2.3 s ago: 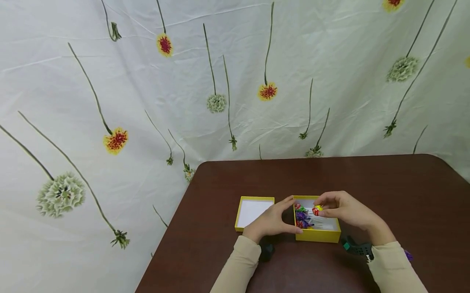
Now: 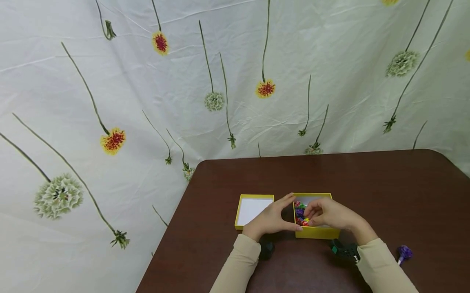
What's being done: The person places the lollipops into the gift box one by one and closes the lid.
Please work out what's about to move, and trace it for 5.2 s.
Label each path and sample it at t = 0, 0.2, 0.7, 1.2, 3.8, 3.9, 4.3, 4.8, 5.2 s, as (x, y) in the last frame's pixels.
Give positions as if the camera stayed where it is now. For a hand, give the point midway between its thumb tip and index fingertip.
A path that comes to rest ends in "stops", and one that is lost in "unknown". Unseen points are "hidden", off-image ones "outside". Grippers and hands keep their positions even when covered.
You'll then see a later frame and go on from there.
purple lollipop: (405, 253) (405, 253) (405, 253) hidden hidden hidden (398, 240) (391, 230) (387, 225)
right hand: (296, 220) (296, 220) (305, 212) (330, 206) unknown

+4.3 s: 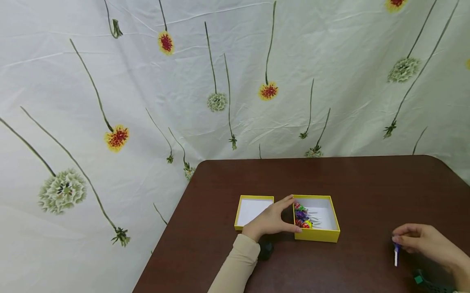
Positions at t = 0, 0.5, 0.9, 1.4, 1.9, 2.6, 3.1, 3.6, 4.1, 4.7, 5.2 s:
purple lollipop: (397, 243) (390, 233) (386, 228) (380, 220) (371, 213) (352, 203) (334, 198) (321, 202) (313, 209) (308, 214) (307, 216)
right hand: (380, 234) (375, 226) (372, 222) (365, 218) (357, 211) (338, 203) (321, 198) (309, 202) (302, 208) (297, 213) (295, 215)

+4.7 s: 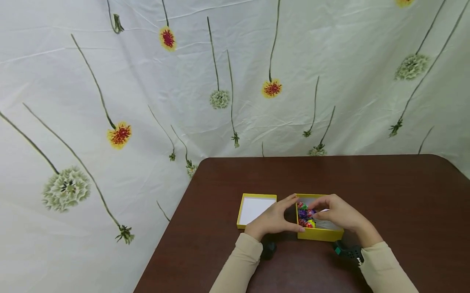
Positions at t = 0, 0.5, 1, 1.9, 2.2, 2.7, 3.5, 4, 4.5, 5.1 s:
right hand: (299, 212) (298, 215) (299, 215) (300, 214) (300, 214) (295, 210) (261, 207) (260, 214) stops

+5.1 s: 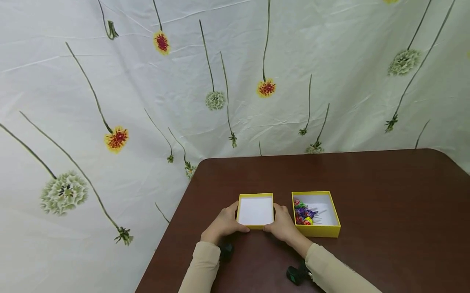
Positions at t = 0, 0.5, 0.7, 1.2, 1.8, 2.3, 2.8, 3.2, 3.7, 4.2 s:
yellow gift box lid: (256, 211) (254, 204) (255, 200) (266, 188) (285, 180) (299, 180) (309, 190) (313, 200) (316, 203) (317, 207)
left hand: (238, 215) (237, 209) (238, 201) (245, 182) (259, 177) (268, 178) (282, 193) (287, 207) (290, 213) (290, 216)
right hand: (258, 215) (257, 209) (258, 204) (273, 186) (297, 171) (310, 175) (316, 190) (320, 205) (323, 210) (324, 215)

